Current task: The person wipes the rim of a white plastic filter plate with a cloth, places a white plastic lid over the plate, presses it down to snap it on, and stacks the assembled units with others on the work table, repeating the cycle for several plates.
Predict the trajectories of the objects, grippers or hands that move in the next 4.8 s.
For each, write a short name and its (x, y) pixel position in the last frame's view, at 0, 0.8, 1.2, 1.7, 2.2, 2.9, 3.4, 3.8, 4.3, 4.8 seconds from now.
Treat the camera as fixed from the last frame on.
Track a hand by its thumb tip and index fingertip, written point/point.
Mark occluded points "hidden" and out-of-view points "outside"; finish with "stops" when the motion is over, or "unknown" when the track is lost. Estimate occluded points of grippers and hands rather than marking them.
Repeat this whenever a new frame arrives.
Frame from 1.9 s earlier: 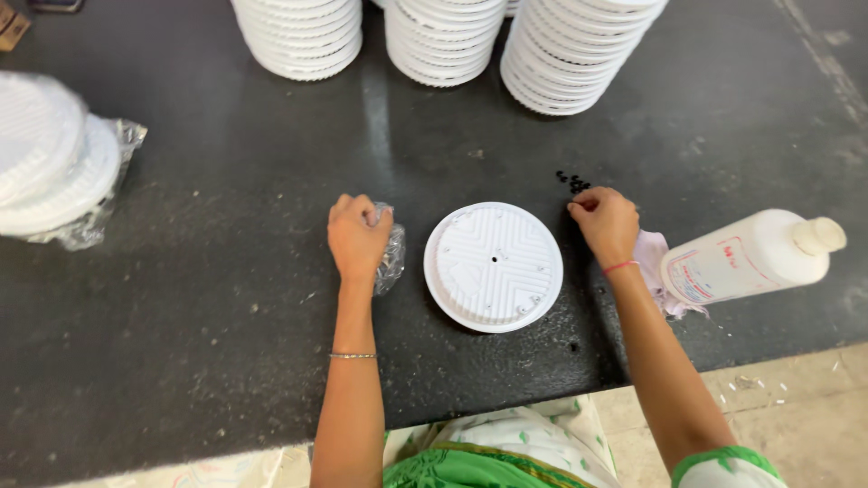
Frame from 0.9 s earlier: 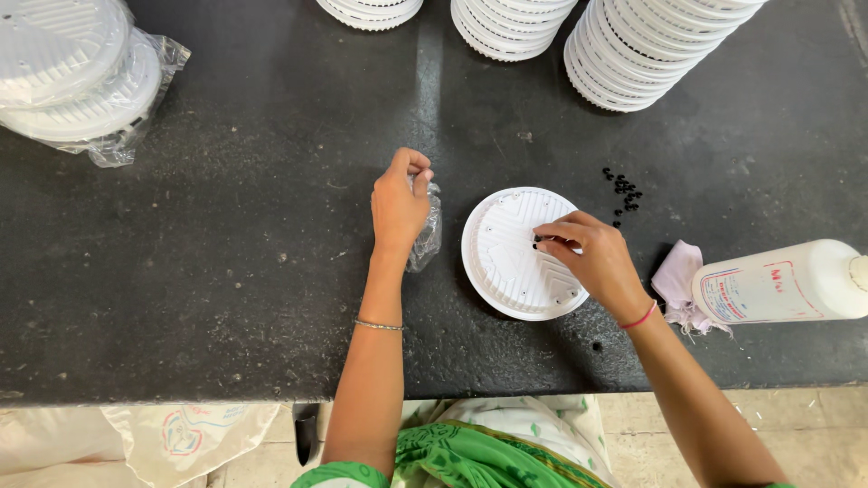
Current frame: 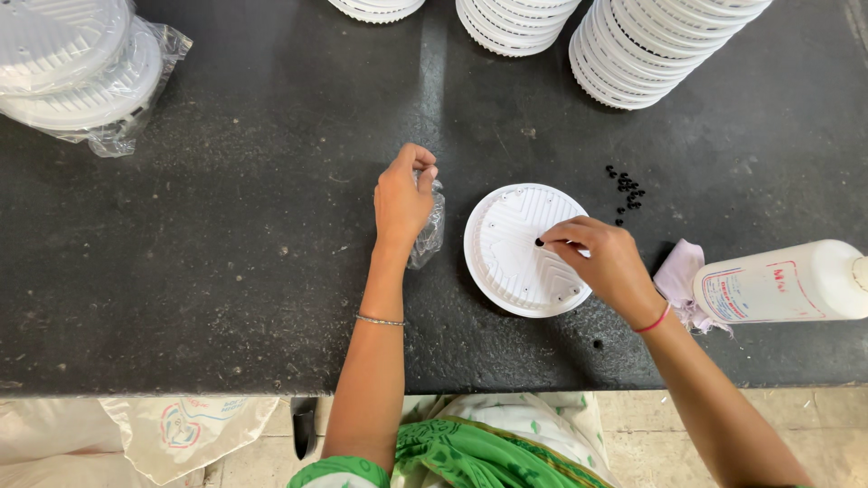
white ribbed plastic plate: (530, 249) (530, 249) (530, 249) (580, 295) (456, 103) (433, 88) stops
white ribbed plastic plate: hidden hidden hidden (536, 244) (536, 244) (536, 244) (544, 242) (552, 241) (574, 212) (473, 237)
crumpled clear plastic wrap: (427, 228) (419, 250) (417, 251) (404, 245) (379, 216) (384, 231) (376, 234) (368, 238) (392, 216) (389, 265)
small black grommet: (538, 243) (530, 243) (526, 244) (579, 286) hidden hidden hidden hidden hidden hidden
left hand: (431, 170)/(427, 161) (444, 193)/(442, 182) (434, 207)/(456, 209) (421, 194)/(439, 182) (360, 155)/(358, 144) (375, 153)/(370, 155) (371, 155)/(363, 160) (366, 159)/(357, 163) (398, 155)/(387, 149) (423, 168)/(413, 192)
right hand: (551, 247)/(545, 238) (572, 269)/(534, 256) (580, 253)/(571, 223) (650, 293)/(633, 288) (459, 156)/(456, 145) (533, 284)/(533, 264) (497, 325)/(497, 297) (492, 324)/(489, 297) (564, 273)/(557, 254) (573, 221)/(577, 208)

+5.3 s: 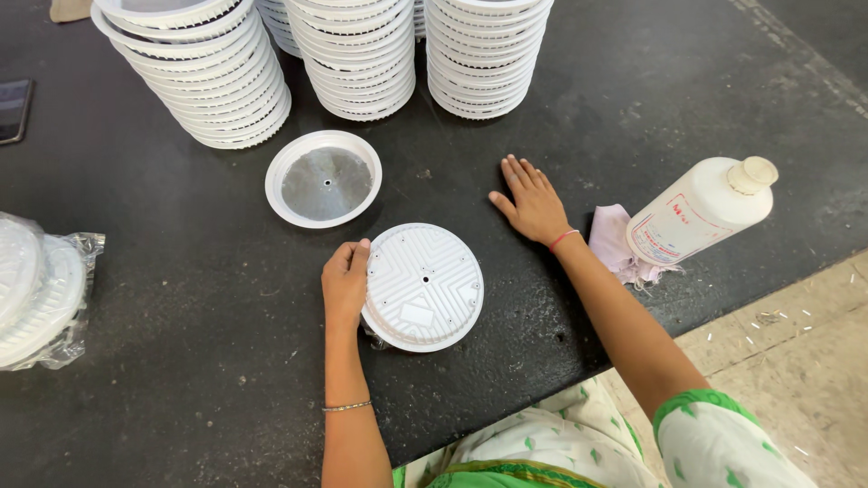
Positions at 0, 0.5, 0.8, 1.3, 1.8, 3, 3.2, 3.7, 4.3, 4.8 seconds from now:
crumpled clear plastic wrap: (374, 335) (377, 336) (377, 335) (393, 328) (399, 322) (403, 323) (404, 322) (404, 323) stops
small black grommet: hidden hidden hidden (493, 226) (446, 271) (451, 267) (450, 267) (450, 267) (452, 269) (449, 279)
left hand: (365, 241)/(369, 254) (368, 242)/(372, 254) (367, 242)/(372, 254) (380, 236)/(379, 246) (388, 231)/(389, 242) (391, 230)/(393, 242) (392, 229)/(394, 241) (391, 230)/(394, 243) stops
right hand: (485, 190)/(501, 149) (565, 196)/(559, 184) (537, 216)/(536, 207) (499, 227)/(500, 218) (460, 272)/(452, 264) (458, 263)/(453, 258) (456, 265)/(453, 258) (456, 274)/(449, 261) (453, 269)/(424, 211) (452, 273)/(417, 221)

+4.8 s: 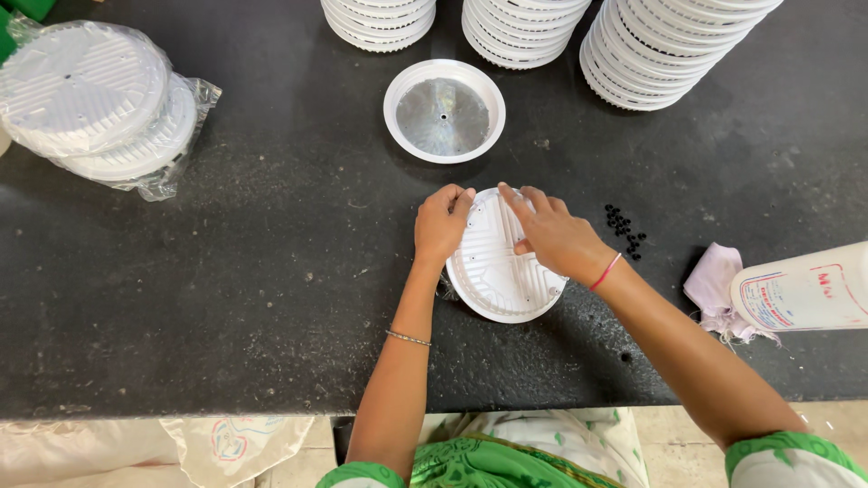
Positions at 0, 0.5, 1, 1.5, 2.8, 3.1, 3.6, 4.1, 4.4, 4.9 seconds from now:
white ribbed plastic plate: (507, 253) (504, 253) (460, 86) (450, 102) stops
white ribbed plastic plate: hidden hidden hidden hidden hidden hidden (388, 226) (416, 243) (411, 237) (432, 253)
white ribbed plastic plate: (81, 87) (81, 87) (81, 87) (81, 87) (125, 73) (280, 164) (421, 227) (446, 241) (445, 236) (467, 252)
crumpled clear plastic wrap: (446, 285) (418, 252) (387, 217) (388, 215) (200, 156) (254, 263) (341, 311) (389, 313) (366, 307) (409, 324)
clear plastic bag: (81, 87) (81, 87) (81, 87) (81, 87) (130, 71) (281, 163) (413, 228) (431, 243) (429, 235) (447, 262)
left hand: (471, 192)/(468, 205) (468, 182)/(472, 187) (335, 161)/(338, 164) (337, 157)/(341, 162) (121, 47)/(61, 78) (248, 158)/(200, 168) (387, 218)/(376, 170) (422, 226)/(420, 218) (357, 230)/(359, 221) (417, 229)/(417, 210)
right hand: (517, 250)/(503, 186) (570, 219)/(550, 223) (476, 145)/(470, 128) (463, 152)/(457, 141) (455, 300)/(447, 279) (444, 297)/(435, 273) (413, 241)/(413, 169) (448, 240)/(447, 229) (491, 227)/(491, 223) (472, 230)/(472, 218)

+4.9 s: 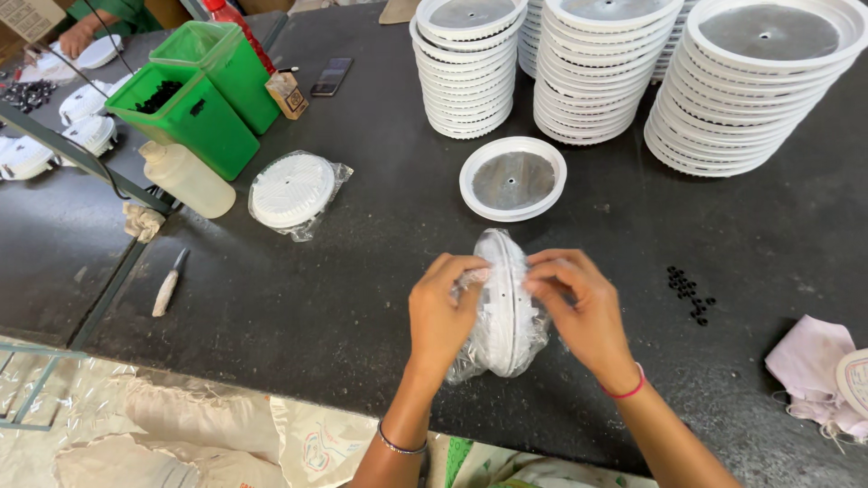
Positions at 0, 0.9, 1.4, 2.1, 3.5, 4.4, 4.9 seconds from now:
white ribbed plastic plate: (495, 302) (552, 304) (563, 309) (584, 309) (549, 308) stops
crumpled clear plastic wrap: (464, 361) (474, 331) (478, 319) (439, 288) (483, 294) (497, 305) (494, 316)
clear plastic bag: (503, 309) (572, 303) (567, 313) (488, 286) hidden hidden hidden
left hand: (479, 278)/(480, 261) (592, 249)/(582, 254) (512, 235)/(507, 227) (417, 239)/(446, 238) (478, 260)/(481, 265) (507, 264)/(509, 258) (507, 273)/(515, 277)
right hand: (530, 284)/(532, 272) (649, 350)/(652, 307) (641, 316)/(639, 307) (656, 333)/(645, 330) (618, 305)/(618, 293) (603, 307)/(593, 294) (608, 328)/(579, 308)

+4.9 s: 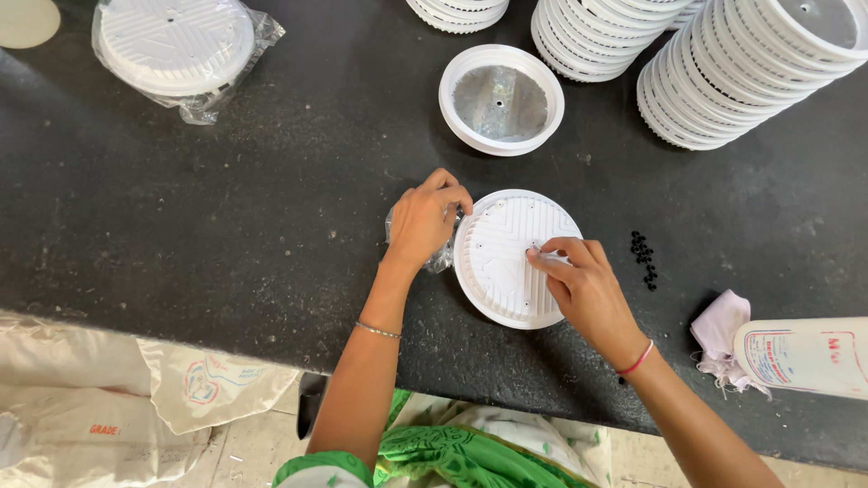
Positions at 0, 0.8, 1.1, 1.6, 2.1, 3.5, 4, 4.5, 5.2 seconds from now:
white ribbed plastic plate: (519, 258) (538, 271) (626, 273) (524, 91) (510, 85) (503, 87) (505, 81) (320, 148) (337, 135)
white ribbed plastic plate: hidden (524, 254) (524, 254) (524, 254) (524, 254) (524, 254) (524, 254) (524, 254) (519, 289)
crumpled clear plastic wrap: (434, 249) (427, 258) (428, 252) (434, 245) (434, 247) (429, 249) (430, 251) (419, 239) (404, 223)
small black grommet: (536, 255) (540, 265) (619, 262) hidden hidden hidden hidden hidden hidden
left hand: (455, 205)/(464, 211) (445, 220)/(483, 213) (442, 212)/(471, 184) (449, 205)/(469, 178) (451, 209)/(470, 184) (450, 211)/(464, 189) (453, 212)/(467, 191) (444, 215)/(454, 197) (406, 184)/(406, 163)
right hand: (549, 277)/(528, 255) (610, 298)/(586, 289) (695, 289)/(684, 278) (531, 146)/(525, 130) (519, 145)/(500, 125) (514, 147)/(514, 120) (521, 129)/(515, 122) (316, 213)/(317, 203) (538, 285)/(559, 278)

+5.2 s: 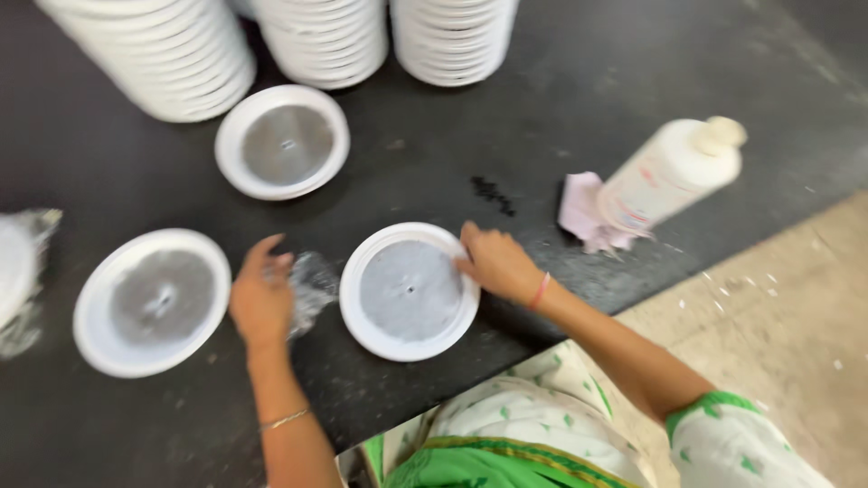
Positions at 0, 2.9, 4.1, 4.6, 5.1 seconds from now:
crumpled clear plastic wrap: (311, 289) hidden hidden hidden (359, 407)
white plastic bottle: (669, 176) (669, 176) (647, 145) (723, 154) (652, 152)
pale pink cloth: (587, 213) (733, 102) (720, 90) (797, 180) hidden
right hand: (456, 260)/(470, 242) (708, 103)/(706, 91) (681, 105)/(692, 97) (810, 133)/(806, 148) (612, 152)/(604, 134)

